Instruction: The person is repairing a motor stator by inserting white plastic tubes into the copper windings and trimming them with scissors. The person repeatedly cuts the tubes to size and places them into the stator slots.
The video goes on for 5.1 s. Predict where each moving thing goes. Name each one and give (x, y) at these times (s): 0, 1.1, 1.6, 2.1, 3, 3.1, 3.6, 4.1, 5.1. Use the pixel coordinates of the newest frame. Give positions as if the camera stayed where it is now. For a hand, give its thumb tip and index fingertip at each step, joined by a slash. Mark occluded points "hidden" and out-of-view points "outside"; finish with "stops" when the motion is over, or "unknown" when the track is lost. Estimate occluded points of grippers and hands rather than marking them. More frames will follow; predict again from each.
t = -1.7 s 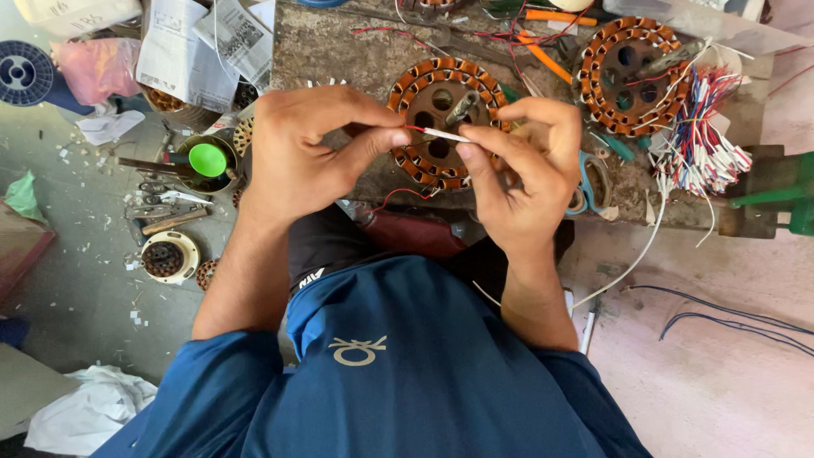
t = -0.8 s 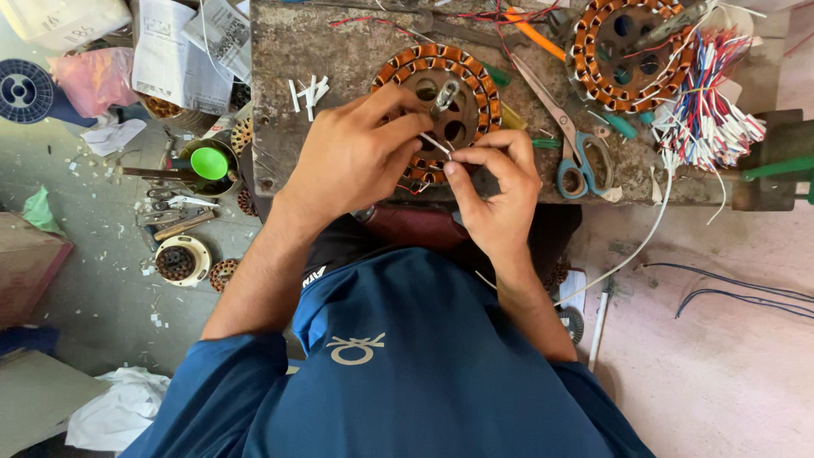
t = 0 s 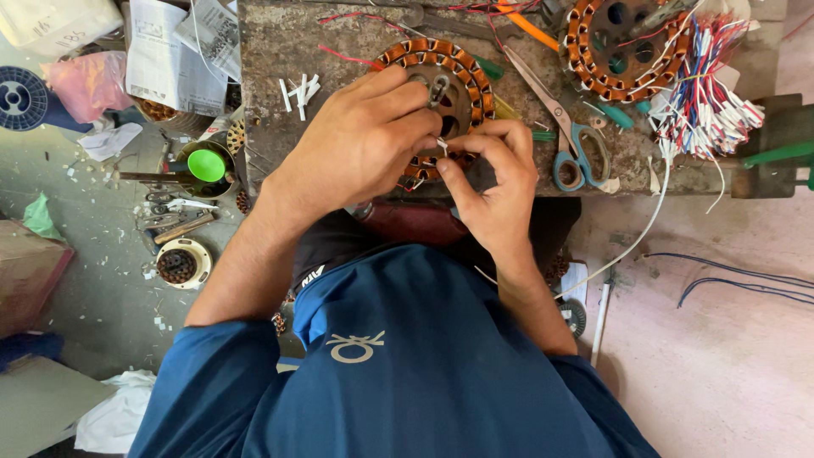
white plastic tube: (441, 144) (438, 147) (444, 143) (438, 138) (430, 135) (430, 138) (431, 142) (420, 123) (427, 143)
red lead wire: (348, 57) (358, 56) (375, 48) (393, 41) hidden hidden hidden hidden hidden
left hand: (431, 149)/(430, 131) (433, 146)/(429, 128) (450, 156)/(441, 122) (425, 120)/(413, 108) (414, 122)/(398, 111) (415, 122)/(394, 115) (412, 125)/(399, 111) (406, 120)/(392, 116) (413, 122)/(398, 117)
right hand: (441, 163)/(454, 144) (441, 158)/(450, 150) (448, 163)/(465, 147) (433, 151)/(449, 139) (440, 153)/(437, 139) (442, 157)/(439, 143) (455, 161)/(441, 151) (423, 132)/(437, 130) (438, 171)/(436, 154)

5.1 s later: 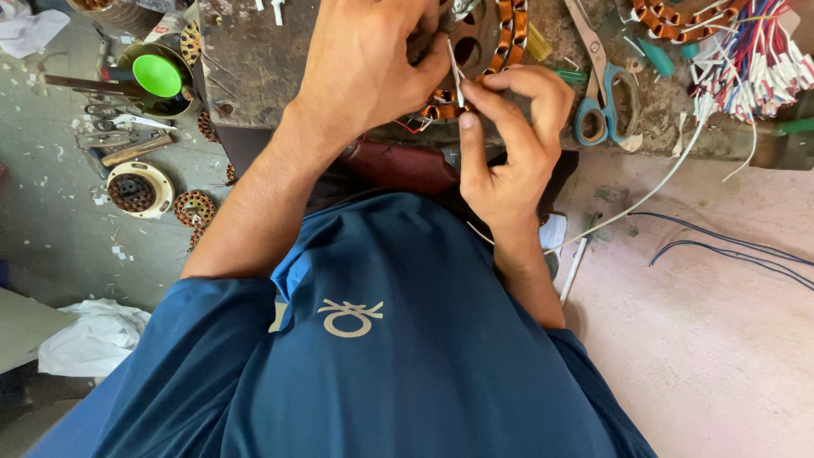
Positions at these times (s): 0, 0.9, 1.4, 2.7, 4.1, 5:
white plastic tube: (455, 74) outside hidden (539, 114) (338, 43) (294, 40)
blue-handled scissors: (596, 64) (596, 64) (596, 64) (544, 156) (626, 85) (626, 85)
right hand: (464, 113)/(467, 90) outside (564, 14)/outside (477, 269)/(505, 192) (465, 112)/(474, 78) (454, 93)/(464, 65)

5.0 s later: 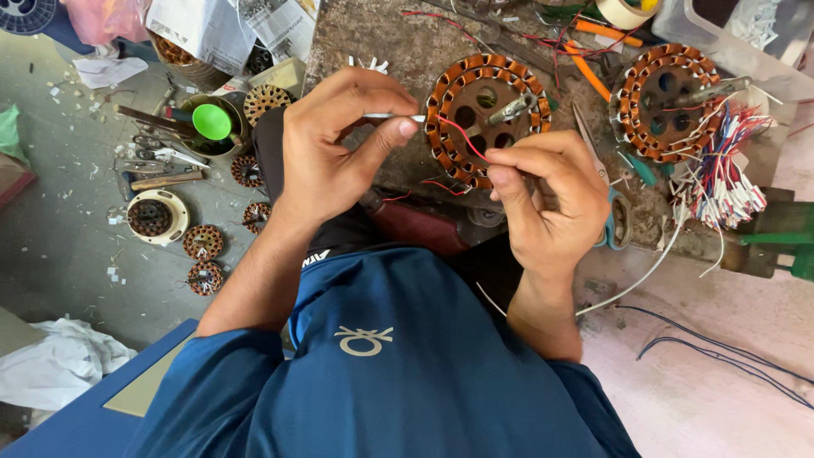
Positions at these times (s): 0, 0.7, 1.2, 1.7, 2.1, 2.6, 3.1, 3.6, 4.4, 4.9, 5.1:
white plastic tube: (394, 117) (446, 158) (439, 168) (498, 143) (493, 158) (489, 154) (478, 155) (477, 151) (477, 155) (501, 165) (503, 167)
red lead wire: (463, 135) (479, 166) (504, 147) (528, 127) (538, 92) (499, 89) (468, 87) (473, 89) (557, 155) hidden hidden
left hand: (414, 124)/(410, 109) (443, 163)/(444, 148) (471, 183)/(456, 163) (449, 126)/(457, 117) (454, 42)/(450, 37) (471, 135)/(488, 122) (459, 146)/(463, 134) (458, 139)/(467, 129) (457, 137)/(471, 121) (496, 167)/(503, 158) (496, 165)/(504, 157)
right hand: (490, 166)/(499, 149) (469, 171)/(481, 158) (481, 179)/(488, 164) (518, 154)/(534, 147) (500, 172)/(512, 167) (498, 180)/(513, 170) (494, 180)/(506, 171) (491, 177)/(501, 163) (512, 167)/(517, 161) (521, 163)/(535, 156) (535, 186)/(548, 169)

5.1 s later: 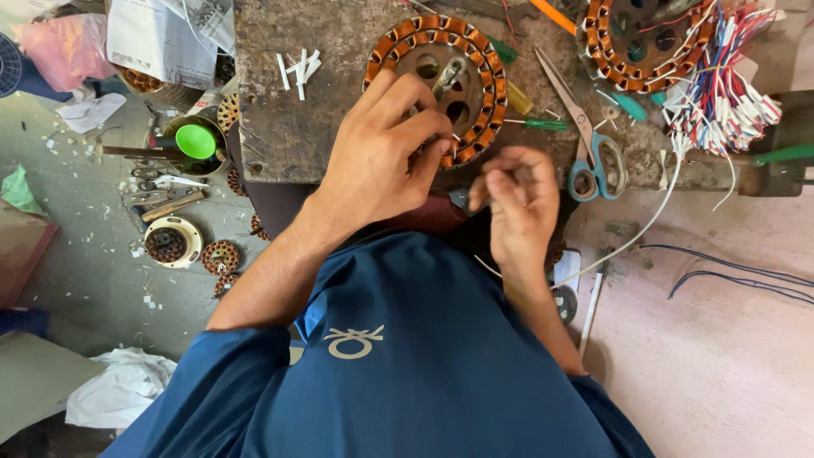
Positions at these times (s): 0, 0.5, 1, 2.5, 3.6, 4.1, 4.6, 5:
red lead wire: hidden hidden (340, 139) (325, 107) (350, 103) (353, 103) (353, 77) (346, 86)
right hand: (491, 155)/(505, 132) (462, 158)/(449, 162) (456, 157)/(443, 160) (462, 149)/(472, 143) (462, 136)/(470, 125) (463, 145)/(473, 138) stops

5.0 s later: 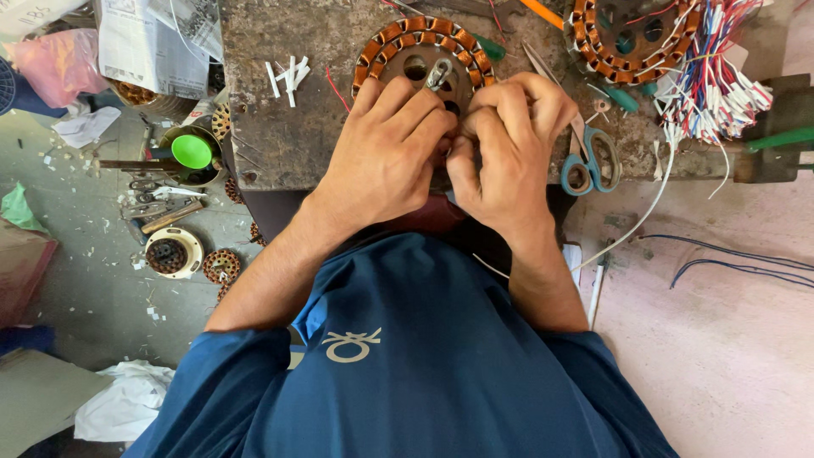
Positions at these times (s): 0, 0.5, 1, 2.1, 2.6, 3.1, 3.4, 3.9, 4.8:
white plastic tube: hidden hidden (428, 125) (438, 131) (441, 138) (430, 129) (431, 127) (443, 138) (438, 128)
red lead wire: (337, 89) (337, 81) (332, 71) hidden hidden hidden hidden hidden (345, 54)
left hand: (441, 149)/(451, 121) (441, 141)/(447, 121) (415, 130)/(415, 115) (429, 127)/(428, 117) (437, 132)/(433, 116) (426, 139)/(427, 122) (426, 145)/(431, 124) (439, 144)/(438, 124) (424, 113)/(424, 97)
right hand: (456, 141)/(469, 134) (451, 143)/(463, 136) (445, 133)/(452, 130) (446, 137)/(451, 133) (439, 147)/(450, 134) (442, 142)/(447, 137) (448, 139)/(453, 136) (443, 147)/(452, 134) (440, 143)/(454, 144)

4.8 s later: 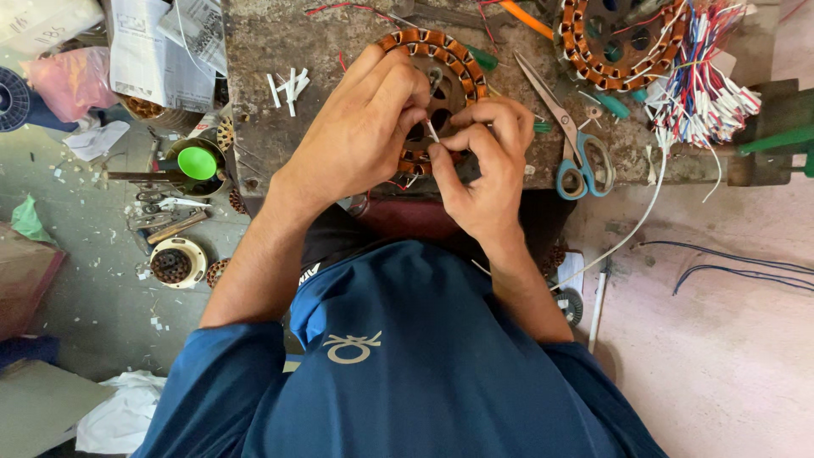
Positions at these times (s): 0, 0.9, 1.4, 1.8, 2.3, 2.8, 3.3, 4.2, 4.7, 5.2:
white plastic tube: (432, 131) (432, 138) (427, 140) (425, 139) (413, 124) (416, 125) (424, 140) (420, 137) (417, 125) (421, 131)
red lead wire: (342, 61) (381, 90) (398, 103) (395, 106) hidden hidden hidden hidden hidden (396, 108)
left hand: (419, 117)/(418, 100) (415, 118)/(411, 83) (406, 119)/(393, 99) (405, 123)/(389, 111) (395, 119)/(385, 105) (399, 124)/(390, 111) (404, 121)/(391, 108) (405, 121)/(389, 115) (401, 115)/(394, 108) (401, 119)/(391, 105)
right hand: (435, 147)/(449, 147) (446, 153)/(450, 144) (452, 164)/(439, 157) (437, 144)/(440, 129) (415, 130)/(438, 139) (419, 134)/(438, 143) (432, 174)/(436, 162) (420, 139)/(433, 137) (419, 132)/(432, 128) (429, 174)/(428, 158)

